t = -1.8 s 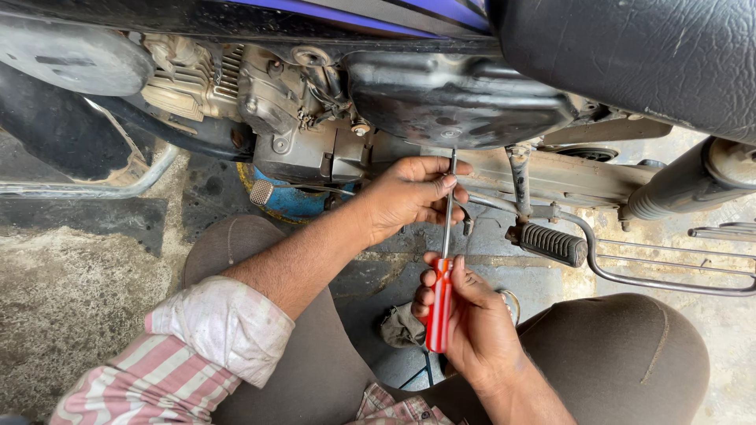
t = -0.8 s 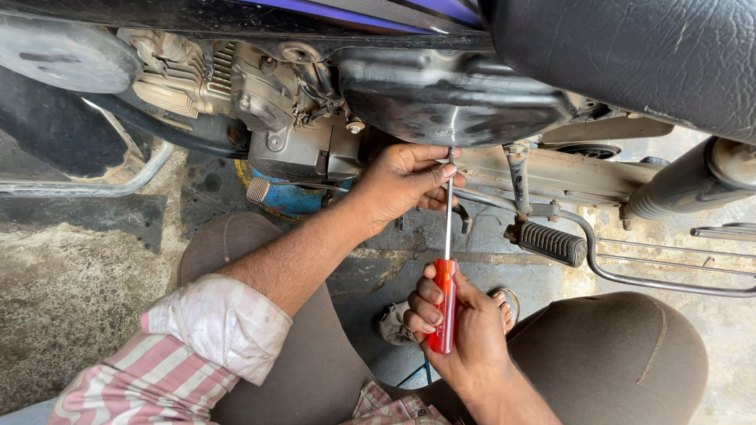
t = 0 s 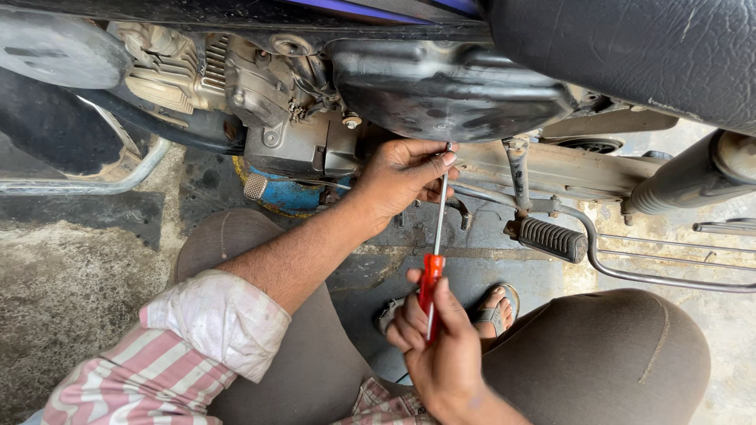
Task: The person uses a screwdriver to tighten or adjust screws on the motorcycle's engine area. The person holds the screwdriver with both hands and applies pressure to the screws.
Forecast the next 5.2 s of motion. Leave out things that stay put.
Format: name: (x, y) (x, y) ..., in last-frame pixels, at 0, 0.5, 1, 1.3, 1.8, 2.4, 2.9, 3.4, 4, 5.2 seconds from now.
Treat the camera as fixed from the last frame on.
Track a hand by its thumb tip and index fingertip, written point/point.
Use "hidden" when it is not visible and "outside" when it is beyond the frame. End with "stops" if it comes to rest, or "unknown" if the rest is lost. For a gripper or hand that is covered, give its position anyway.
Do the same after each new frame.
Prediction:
red-handled screwdriver: (436, 253) (451, 253) (451, 252) (450, 250) (458, 249) (455, 250) (456, 250) (449, 246) (454, 250) (448, 247)
left hand: (450, 159)/(457, 151) (449, 160)/(457, 151) (451, 159)/(456, 151) (451, 155)/(455, 155) (386, 200)/(383, 191) (299, 120)/(302, 99) (299, 112)/(294, 107) (298, 109)/(292, 107) (374, 146)/(377, 133) (288, 117)/(292, 104)
right hand: (450, 272)/(407, 273) (462, 259)/(443, 276) (466, 255)/(438, 266) (464, 254)/(425, 260) (457, 261)/(448, 240) (477, 248)/(442, 249) (477, 247)/(444, 266) (469, 245)/(425, 253) (470, 243)/(460, 270) (470, 249)/(429, 252)

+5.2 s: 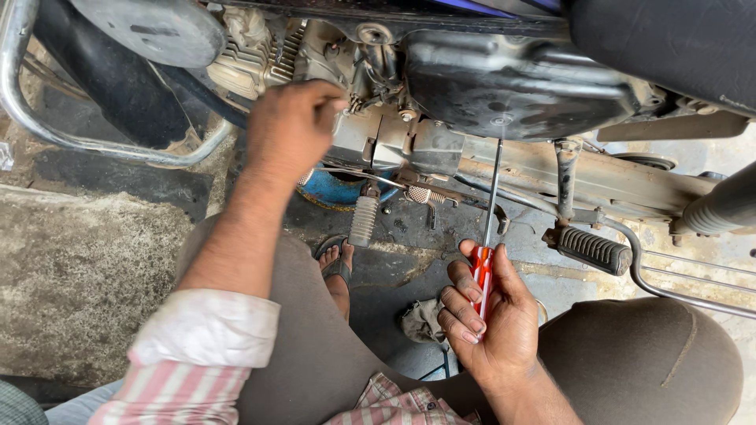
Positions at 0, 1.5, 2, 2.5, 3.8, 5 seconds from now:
small metal screw: hidden hidden hidden (382, 88) (394, 53) hidden
left hand: (343, 108)/(347, 97) (334, 102)/(335, 108) (346, 94)/(338, 100) (382, 107)/(371, 95) (395, 62)/(373, 53) (344, 102)/(346, 89)

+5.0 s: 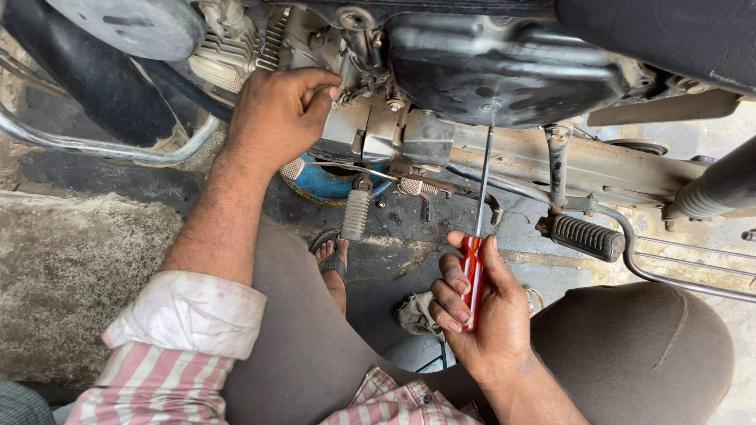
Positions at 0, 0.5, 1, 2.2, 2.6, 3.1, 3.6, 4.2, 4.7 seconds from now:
red-handled screwdriver: (477, 234) (477, 234) (477, 233) (475, 233) (476, 233) (470, 244) (515, 286) (539, 290) (509, 273)
small metal screw: hidden hidden hidden hidden hidden hidden (457, 274) (466, 265) (455, 249)
left hand: (332, 94)/(334, 81) (337, 104)/(331, 100) (337, 125)/(325, 121) (349, 130)/(344, 121) (353, 131)/(344, 122) (413, 171)/(407, 167) (447, 270)/(445, 266) (453, 265)/(453, 254) (450, 255)/(448, 247)
right hand: (497, 241)/(452, 239) (497, 242)/(452, 240) (497, 241)/(451, 239) (495, 241)/(449, 241) (496, 241)/(450, 239) (485, 252)/(445, 259) (466, 287)/(462, 268) (467, 273)/(478, 264) (458, 269)/(460, 249)

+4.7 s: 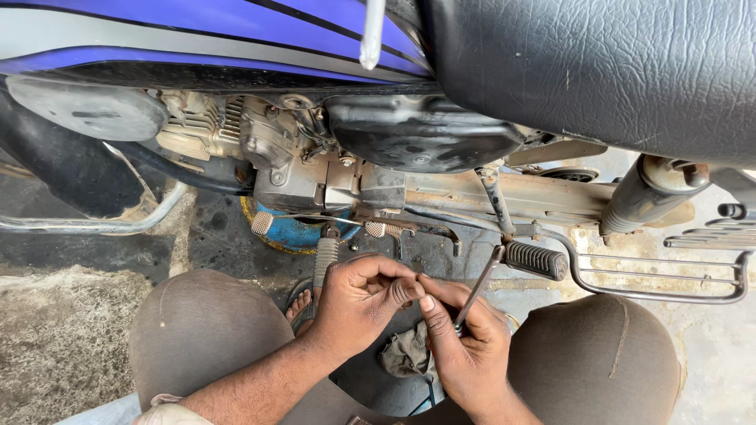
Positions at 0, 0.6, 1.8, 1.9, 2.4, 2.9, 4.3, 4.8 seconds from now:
red-handled screwdriver: (470, 301) (520, 278) (592, 188) (593, 190) (604, 187) (601, 193) (564, 240) (580, 230)
small metal screw: (419, 284) (481, 255) (535, 136) (538, 139) (539, 136) (540, 133) hidden hidden
left hand: (415, 291)/(414, 283) (462, 259)/(455, 244) (507, 153)/(460, 177) (506, 155)/(462, 179) (504, 154)/(464, 176) (515, 151)/(482, 168) (285, 163)/(282, 163) (325, 170)/(321, 174)
right hand: (423, 304)/(424, 284) (492, 266)/(485, 251) (537, 145)/(541, 141) (537, 148)/(541, 145) (546, 141)/(566, 156) (551, 154)/(573, 174) (635, 203)/(539, 228) (580, 225)/(501, 240)

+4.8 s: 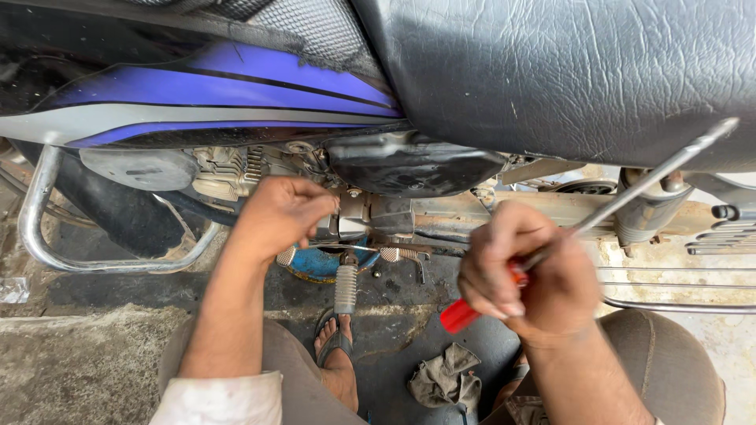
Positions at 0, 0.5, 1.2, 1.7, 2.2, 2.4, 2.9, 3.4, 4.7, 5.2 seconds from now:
red-handled screwdriver: (561, 240) (483, 263) (488, 262) (478, 247) (480, 251) (455, 262) (417, 257) (431, 278) (391, 282) (358, 278)
small metal screw: hidden (412, 229) (407, 242) (409, 186) (409, 135) (404, 135) (411, 136) (409, 137) (400, 140) (399, 141)
left hand: (337, 202)/(335, 205) (403, 237)/(412, 239) (400, 247)/(401, 240) (402, 197)/(401, 185) (406, 143)/(403, 131) (400, 140)/(390, 142) (403, 190)/(409, 163) (414, 195)/(433, 208) (381, 169)/(413, 201) (369, 169)/(388, 201)
right hand: (558, 235)/(491, 254) (415, 241)/(419, 221) (415, 254)/(416, 240) (432, 230)/(431, 196) (429, 237)/(429, 218) (406, 253)/(403, 230) (423, 236)/(393, 233) (441, 223)/(410, 227) (404, 232)/(374, 210) (376, 240)/(352, 221)

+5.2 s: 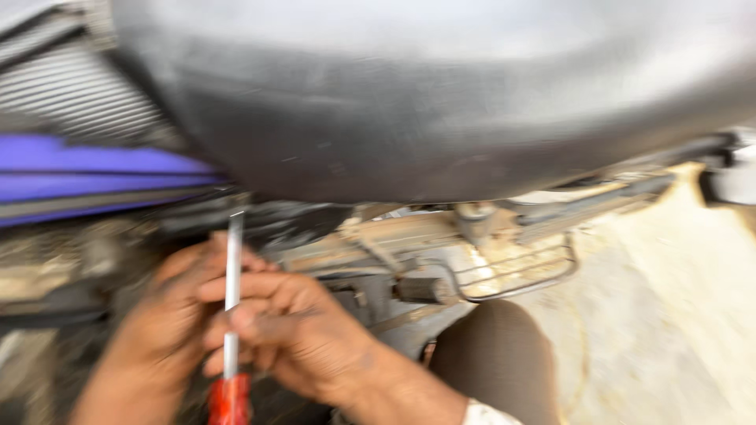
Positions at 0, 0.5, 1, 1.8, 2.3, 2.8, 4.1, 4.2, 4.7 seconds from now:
red-handled screwdriver: (230, 360) (261, 358) (258, 358) (268, 348) (244, 354) (305, 365) (402, 325) (404, 325) (405, 331)
left hand: (223, 232)/(254, 260) (236, 218)/(264, 247) (243, 227)/(259, 242) (244, 215)/(265, 232) (239, 221)/(260, 237) (278, 241)/(311, 232) (375, 221)/(387, 215) (375, 222)/(390, 218) (373, 214)/(389, 223)
right hand: (242, 313)/(210, 297) (259, 304)/(229, 295) (257, 298)/(228, 301) (263, 289)/(230, 272) (251, 303)/(221, 306) (304, 319)/(272, 309) (414, 347)/(406, 302) (418, 333)/(387, 299) (405, 287)/(384, 296)

